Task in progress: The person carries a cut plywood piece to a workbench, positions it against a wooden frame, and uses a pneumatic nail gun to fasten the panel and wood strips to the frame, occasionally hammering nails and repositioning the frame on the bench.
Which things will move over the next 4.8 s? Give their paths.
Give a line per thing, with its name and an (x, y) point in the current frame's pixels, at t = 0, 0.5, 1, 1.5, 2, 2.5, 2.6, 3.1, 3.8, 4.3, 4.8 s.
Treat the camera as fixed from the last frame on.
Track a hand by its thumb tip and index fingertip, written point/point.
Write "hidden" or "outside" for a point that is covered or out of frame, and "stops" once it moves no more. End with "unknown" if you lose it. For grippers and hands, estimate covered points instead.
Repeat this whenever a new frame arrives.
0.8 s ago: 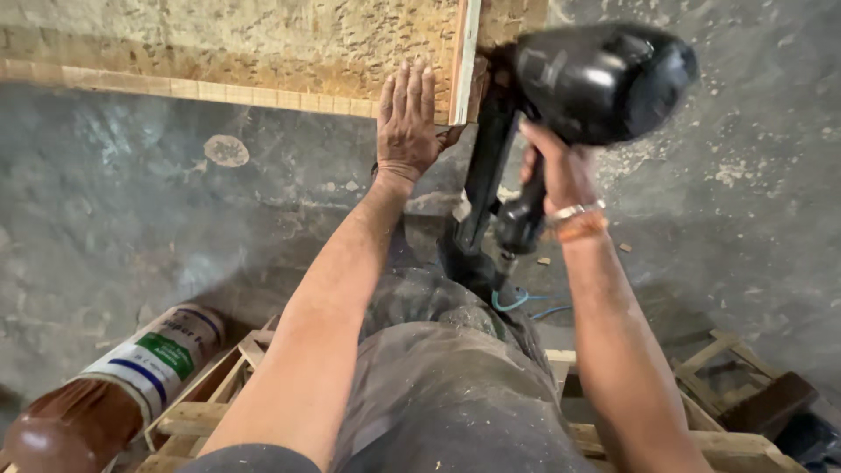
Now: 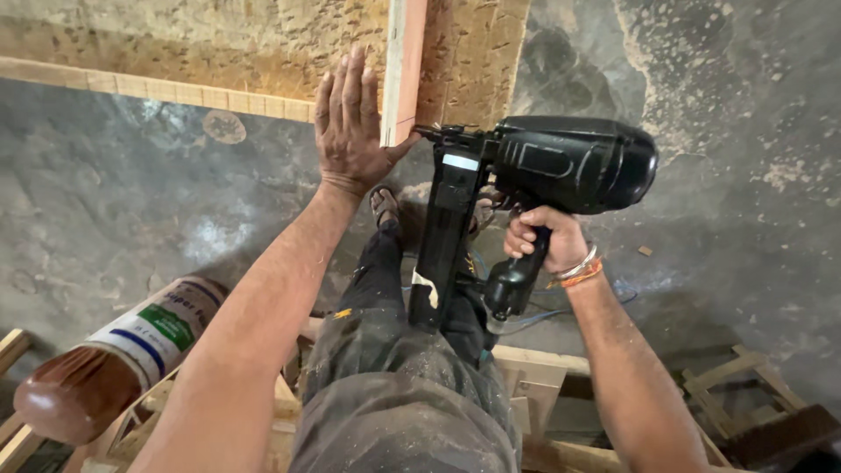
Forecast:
black pneumatic nail gun: (532, 177) (535, 171) (532, 224) (542, 241) (532, 247) (523, 198) (519, 198) (519, 190) (522, 185) (527, 183) (541, 242)
long thin wooden strip: (191, 93) (191, 93) (191, 93) (191, 93) (205, 103) (206, 105) (207, 108) (193, 109) (182, 106) (189, 106) (167, 52)
wooden frame with plywood side panel: (402, 72) (402, 72) (402, 72) (402, 72) (402, 72) (402, 72) (402, 72) (402, 72) (402, 72) (402, 72) outside
left hand: (421, 128)/(365, 68) (414, 132)/(365, 68) (394, 144)/(389, 102) (369, 125)/(400, 141) (376, 117)/(390, 125) (305, 90)/(308, 81) (312, 102)/(315, 97) (307, 108)/(309, 105) (306, 102)/(315, 102) (306, 99)/(323, 105) (309, 40)/(326, 58)
right hand: (533, 216)/(539, 235) (532, 208)/(542, 227) (521, 257)/(516, 267) (522, 273)/(515, 263) (509, 281)/(495, 252) (523, 235)/(499, 227) (523, 235)/(499, 232) (518, 225)/(503, 231) (530, 225)/(515, 234) (531, 224)/(511, 228) (524, 275)/(524, 270)

